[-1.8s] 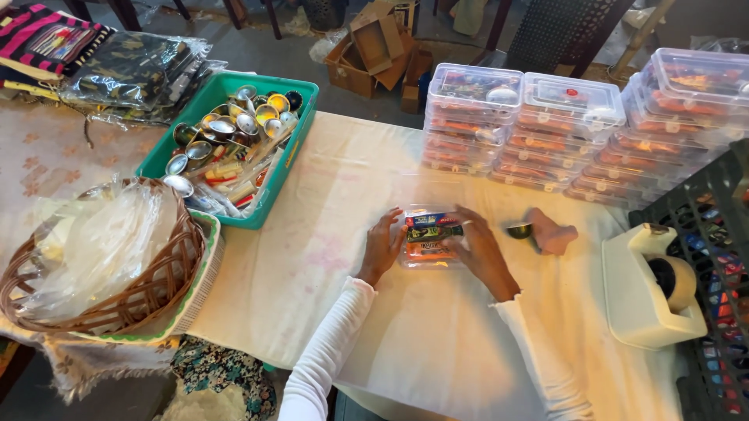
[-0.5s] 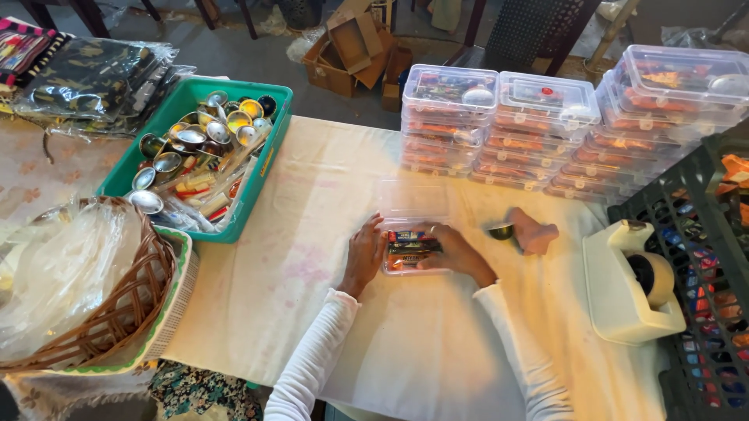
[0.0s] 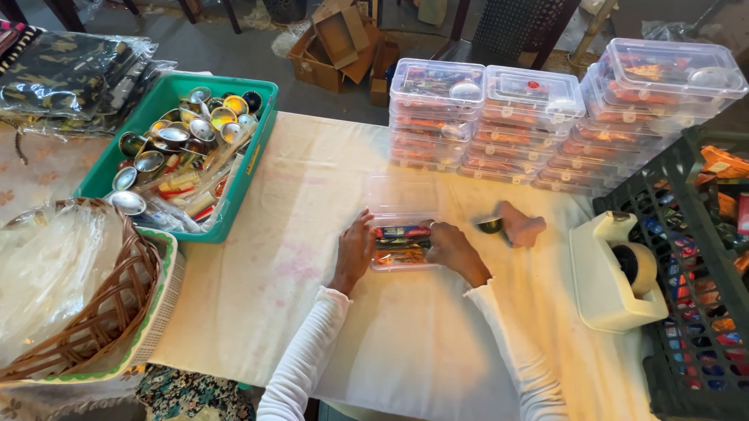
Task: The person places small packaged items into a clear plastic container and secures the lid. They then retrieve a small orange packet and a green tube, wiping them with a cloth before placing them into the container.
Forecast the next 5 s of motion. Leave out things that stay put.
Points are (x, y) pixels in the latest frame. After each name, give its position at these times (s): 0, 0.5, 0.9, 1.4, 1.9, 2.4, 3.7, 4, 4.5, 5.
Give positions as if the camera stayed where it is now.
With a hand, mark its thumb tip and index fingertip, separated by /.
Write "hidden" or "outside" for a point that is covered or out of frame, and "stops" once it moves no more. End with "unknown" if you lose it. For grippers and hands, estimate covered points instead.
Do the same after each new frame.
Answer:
small round tin with shiny lid: (489, 223) (489, 223) (483, 222) (476, 220) (436, 251) (433, 252) (446, 235) (436, 251) stops
right hand: (428, 259)/(421, 227) (429, 261)/(419, 225) (470, 223)/(474, 190) (470, 237)/(487, 210) (440, 274)/(439, 243) (442, 261)/(442, 224) (463, 232)/(459, 231) (445, 247)/(454, 241) (445, 211)/(450, 204) (483, 189)/(468, 217)

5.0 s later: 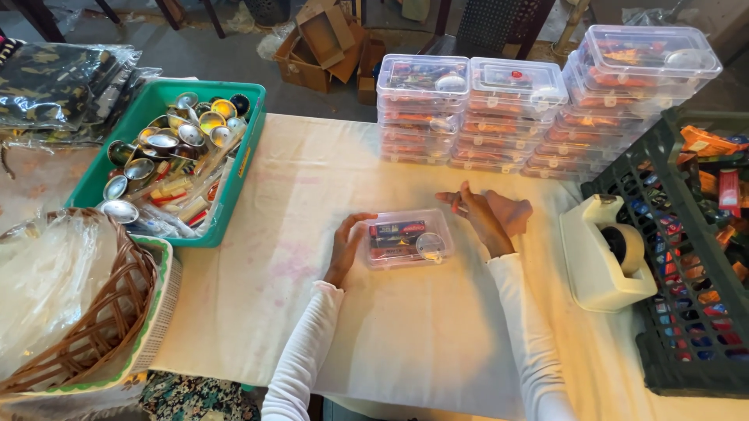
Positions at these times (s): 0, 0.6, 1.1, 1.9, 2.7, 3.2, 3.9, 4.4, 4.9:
clear plastic container with hinged lid: (406, 237) (401, 238) (400, 237) (402, 234) (398, 221) (397, 220) (399, 218) (398, 220) (398, 210)
small round tin with shiny lid: (429, 246) (429, 246) (429, 246) (429, 237) (421, 221) (420, 224) (420, 225) (420, 225) (437, 213)
left hand: (366, 224)/(372, 218) (385, 240)/(379, 215) (388, 246)/(380, 214) (390, 243)/(386, 223) (396, 247)/(398, 233) (396, 251)/(395, 236) (388, 256)/(373, 209) (388, 260)/(376, 209) (382, 236)/(384, 223)
right hand: (472, 180)/(459, 209) (435, 283)/(419, 219) (429, 259)/(424, 226) (441, 262)/(428, 225) (431, 237)/(424, 215) (431, 253)/(429, 227) (437, 235)/(423, 219) (430, 247)/(423, 217) (419, 247)/(412, 212)

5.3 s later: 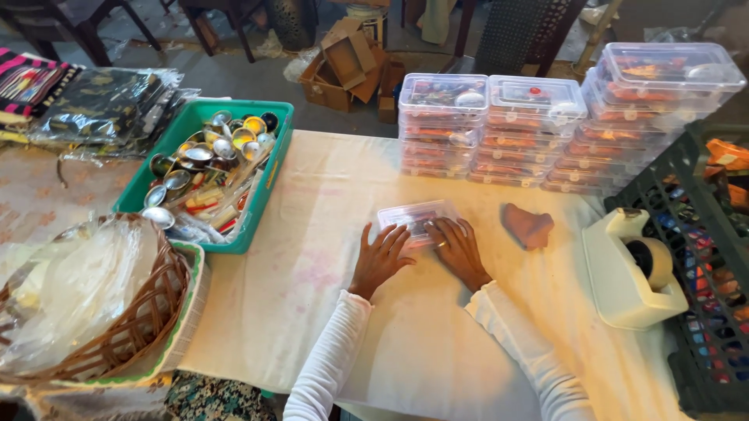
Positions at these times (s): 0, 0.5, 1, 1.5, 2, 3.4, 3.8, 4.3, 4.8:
clear plastic container with hinged lid: (417, 223) (464, 189) (550, 83) (553, 86) (555, 91) (564, 77) stops
small round tin with shiny lid: (472, 214) (492, 199) hidden hidden hidden hidden hidden hidden hidden
left hand: (414, 259)/(406, 231) (404, 238)/(380, 215) (390, 229)/(379, 210) (389, 228)/(382, 213) (391, 230)/(387, 217) (388, 237)/(388, 230) stops
right hand: (436, 242)/(429, 224) (466, 221)/(466, 212) (542, 109)/(556, 84) (575, 104)/(571, 91) (543, 110)/(556, 95) outside outside outside outside

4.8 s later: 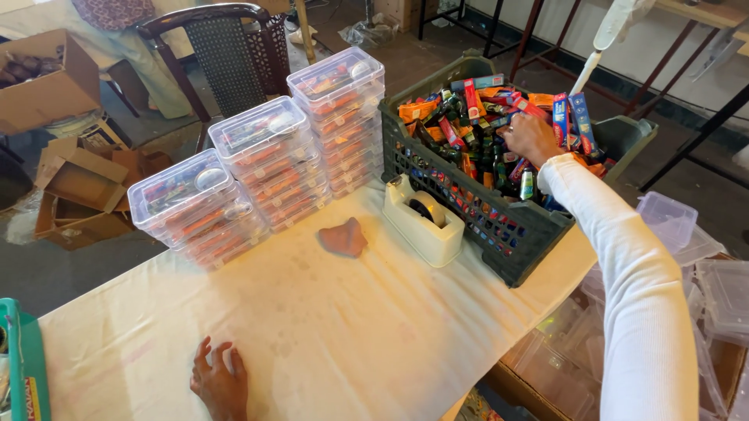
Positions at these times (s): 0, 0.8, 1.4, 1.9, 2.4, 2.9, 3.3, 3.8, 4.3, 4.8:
pinkish-brown cloth: (342, 239) (342, 239) (342, 239) (342, 239) (342, 239) (342, 239) (342, 239) (342, 242) (335, 240) (327, 244)
small orange packet: hidden hidden hidden hidden hidden (302, 306) (297, 316) (297, 307) (297, 307) (296, 287)
round dark blue tin: (507, 132) (510, 153) hidden hidden hidden hidden (309, 324) (317, 316) stops
left hand: (235, 351)/(227, 344) (233, 349)/(227, 343) (237, 345)/(232, 340) (242, 340)/(239, 337) (238, 339)/(234, 337) (233, 340)/(228, 335) (251, 341)/(229, 330) (249, 340)/(231, 331) (281, 337)/(268, 316) (295, 309)/(296, 286)
right hand: (502, 134)/(517, 131) (497, 152)/(506, 133) (465, 140)/(475, 133) unknown

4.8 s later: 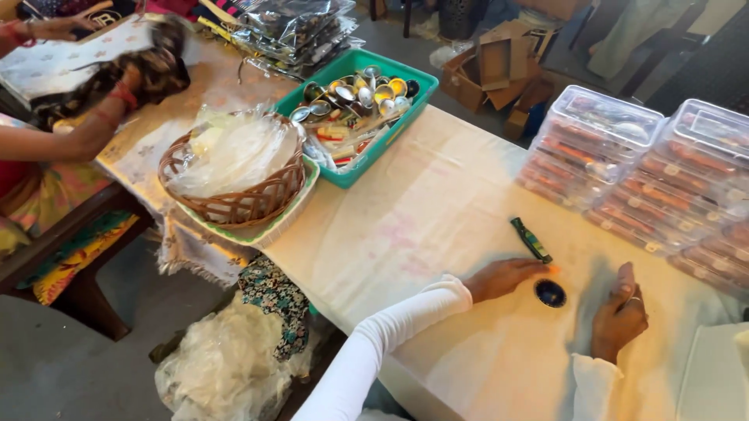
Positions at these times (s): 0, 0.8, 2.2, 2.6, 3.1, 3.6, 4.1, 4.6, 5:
pinkish-brown cloth: (625, 281) (563, 265) (550, 280) (581, 293) (572, 298) (567, 301) (557, 301) (585, 305) (559, 294)
small orange packet: (548, 269) (527, 275) (520, 271) (533, 261) (544, 276) (527, 308) (522, 299) (546, 307) (563, 285)
left hand: (524, 278)/(551, 269) (530, 266)/(541, 265) (529, 269)/(527, 280) (526, 275)/(534, 268) (538, 293)/(552, 275) (543, 310)/(541, 302) (536, 288)/(538, 288) (537, 309)/(560, 292) (520, 272)/(531, 273)
right hand: (623, 282)/(626, 273) (541, 275)/(548, 256) (522, 289)/(529, 269) (565, 287)/(574, 270) (554, 289)/(574, 268) (561, 288)/(557, 274) (536, 289)/(548, 273) (579, 287)/(575, 284) (526, 297)/(542, 271)

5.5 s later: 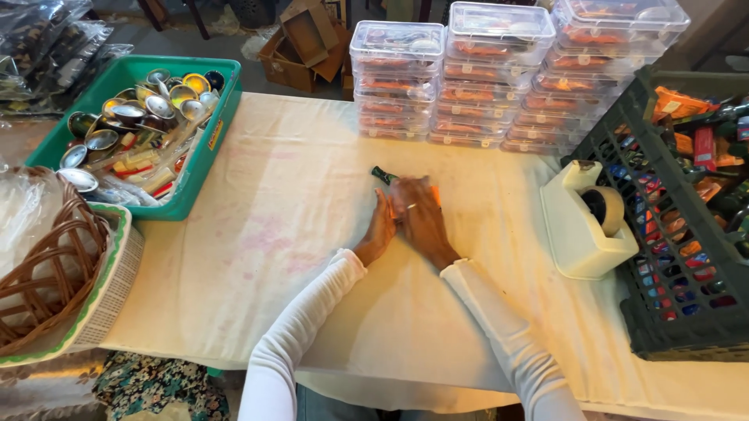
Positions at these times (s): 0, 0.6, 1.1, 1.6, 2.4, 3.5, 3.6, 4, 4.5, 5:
pinkish-brown cloth: (407, 188) (397, 194) (407, 193) (413, 189) (404, 191) (418, 193) (422, 194) (432, 194) (408, 195) (415, 206)
small orange packet: (433, 195) (424, 193) (433, 199) (393, 204) hidden (405, 206) (410, 204) (399, 201) (393, 179) (403, 221)
left hand: (374, 190)/(403, 188) (372, 188)/(400, 185) (385, 190)/(402, 189) (406, 201)/(411, 201) (405, 212)/(407, 193) (411, 213)/(416, 209) (412, 213)/(416, 207) (394, 196)/(404, 191) (400, 201)/(399, 195) (426, 228)/(422, 205)
right hand: (397, 207)/(391, 185) (397, 209)/(392, 190) (394, 219)/(391, 199) (402, 208)/(399, 186) (401, 211)/(401, 186) (419, 200)/(413, 182) (430, 193)/(420, 183) (431, 198)/(440, 187) (399, 222)/(387, 198) (410, 205)/(413, 189)

